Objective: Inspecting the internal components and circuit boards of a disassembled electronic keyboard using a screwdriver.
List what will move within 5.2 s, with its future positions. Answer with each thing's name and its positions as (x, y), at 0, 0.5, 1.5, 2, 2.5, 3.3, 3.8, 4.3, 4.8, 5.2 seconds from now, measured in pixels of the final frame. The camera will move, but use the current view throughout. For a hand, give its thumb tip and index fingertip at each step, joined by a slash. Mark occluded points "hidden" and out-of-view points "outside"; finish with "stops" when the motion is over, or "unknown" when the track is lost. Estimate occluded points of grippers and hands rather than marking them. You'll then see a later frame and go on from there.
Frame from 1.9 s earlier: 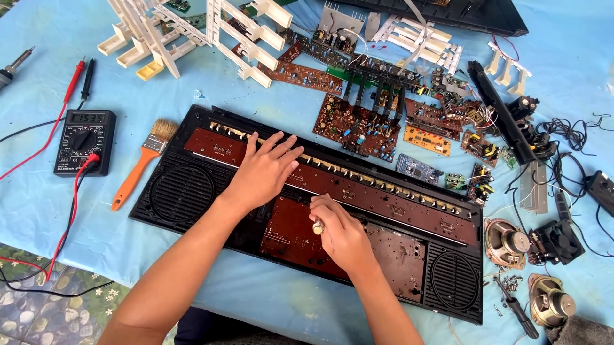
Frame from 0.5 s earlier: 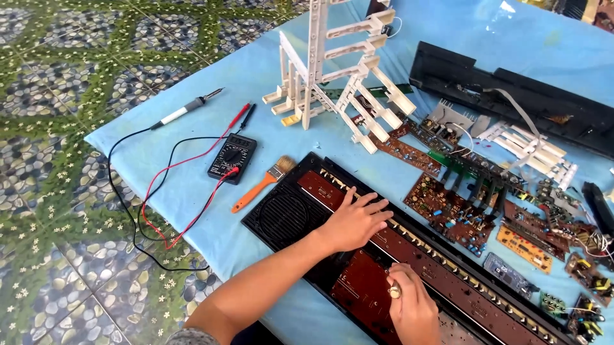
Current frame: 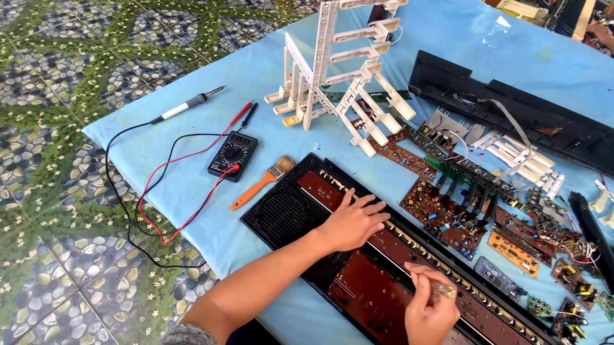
small metal screwdriver: (434, 285) (437, 285) (410, 288) (404, 287) (449, 274) (430, 238) (426, 234) (429, 270) hidden hidden
right hand: (421, 275)/(420, 272) (428, 277)/(424, 271) (399, 275)/(403, 268) (394, 278)/(399, 270) (452, 272)/(446, 265) (448, 221)/(426, 237) (445, 215)/(427, 238) (454, 262)/(427, 280) (451, 283)/(420, 285) (440, 246)/(419, 268)

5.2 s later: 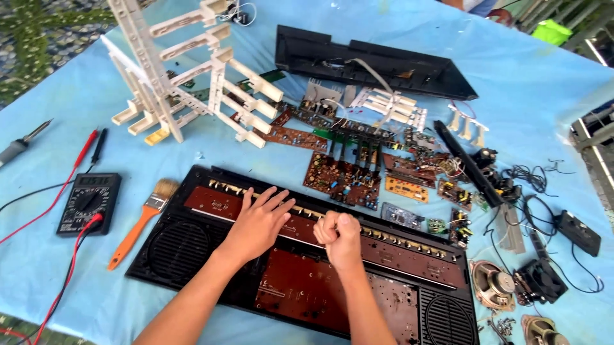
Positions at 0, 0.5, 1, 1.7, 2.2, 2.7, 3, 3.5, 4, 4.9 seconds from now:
small metal screwdriver: hidden hidden (340, 250) (366, 229) (334, 222) (329, 239) (327, 250) (379, 215) (432, 180) (342, 217)
right hand: (340, 214)/(332, 240) (355, 243)/(339, 259) (354, 233)/(340, 256) (396, 220)/(363, 234) (339, 191)/(332, 221) (359, 246)/(338, 260) (331, 233)/(336, 258) (352, 236)/(332, 259) (465, 131)/(467, 162) (363, 193)/(346, 224)

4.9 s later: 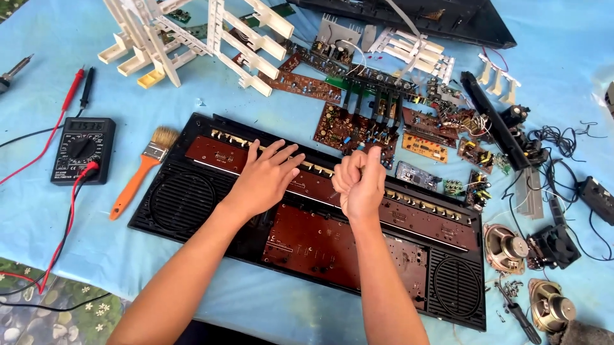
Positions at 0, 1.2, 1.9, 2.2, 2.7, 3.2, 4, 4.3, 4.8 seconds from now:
right hand: (378, 148)/(357, 182) (379, 162)/(361, 180) (372, 147)/(355, 173) (379, 140)/(363, 164) (370, 147)/(357, 177) (368, 154)/(357, 186) (342, 166)/(339, 196) (339, 169)/(339, 198) (356, 163)/(350, 195)

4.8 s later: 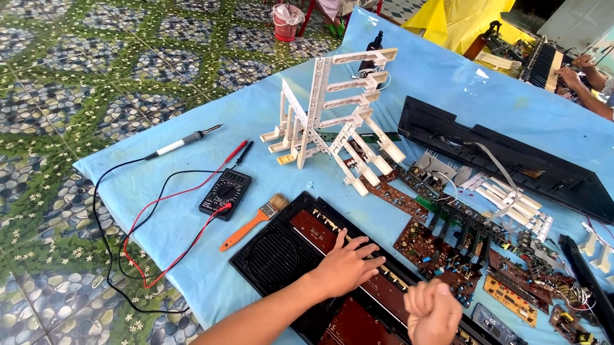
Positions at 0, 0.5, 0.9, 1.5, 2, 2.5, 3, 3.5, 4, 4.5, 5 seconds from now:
right hand: (441, 286)/(429, 316) (440, 283)/(429, 304) (425, 280)/(415, 305) (426, 272)/(416, 308) (418, 279)/(412, 314) (419, 277)/(414, 312) (435, 283)/(429, 315) (454, 274)/(441, 300) (459, 283)/(450, 311) (466, 286)/(451, 313) (454, 280)/(439, 311)

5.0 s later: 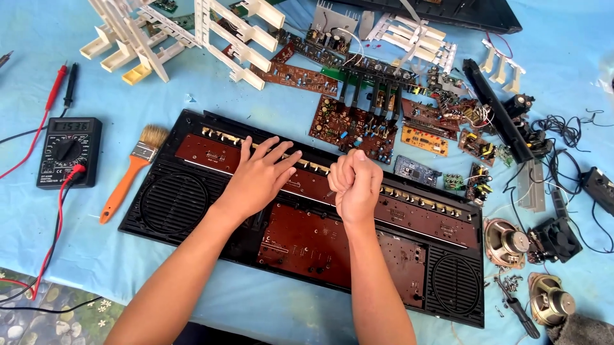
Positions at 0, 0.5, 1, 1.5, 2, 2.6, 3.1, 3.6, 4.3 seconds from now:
right hand: (359, 150)/(352, 185) (360, 153)/(349, 189) (322, 165)/(322, 195) (368, 148)/(361, 178) (327, 160)/(323, 196) (358, 153)/(351, 187) (345, 155)/(343, 189) (341, 156)/(338, 190) (329, 159)/(327, 193)

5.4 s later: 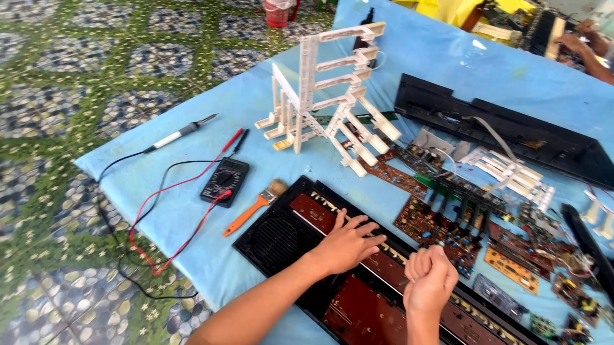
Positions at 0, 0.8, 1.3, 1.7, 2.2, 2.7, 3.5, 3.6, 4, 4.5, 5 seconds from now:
right hand: (438, 248)/(427, 277) (428, 244)/(419, 273) (437, 247)/(429, 272) (426, 245)/(419, 274) (418, 247)/(410, 275) (428, 241)/(418, 273) (422, 245)/(424, 282) (429, 245)/(428, 281) (421, 242)/(413, 274) (421, 239)/(421, 274) (431, 247)/(416, 278)

